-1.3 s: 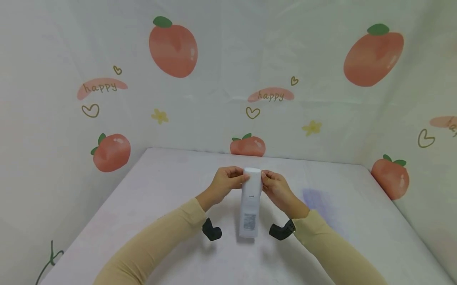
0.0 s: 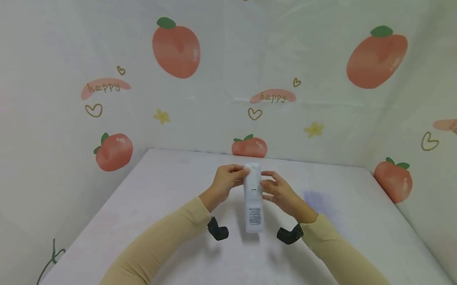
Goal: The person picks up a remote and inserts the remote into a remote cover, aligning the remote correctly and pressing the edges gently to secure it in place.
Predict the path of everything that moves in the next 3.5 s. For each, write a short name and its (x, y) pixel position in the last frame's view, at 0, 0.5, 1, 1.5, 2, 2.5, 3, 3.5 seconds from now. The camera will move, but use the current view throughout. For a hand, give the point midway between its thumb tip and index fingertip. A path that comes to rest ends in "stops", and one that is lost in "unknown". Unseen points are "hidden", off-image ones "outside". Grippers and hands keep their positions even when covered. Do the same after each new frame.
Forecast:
white remote in a clear cover: (253, 198) (253, 194) (255, 190) (254, 184) (255, 189) (253, 187) (252, 199) (250, 204)
left hand: (246, 171) (246, 176) (251, 188) (248, 184) (246, 185) (247, 181) (246, 193) (246, 199)
right hand: (257, 179) (255, 182) (258, 178) (265, 175) (258, 184) (258, 183) (256, 194) (254, 202)

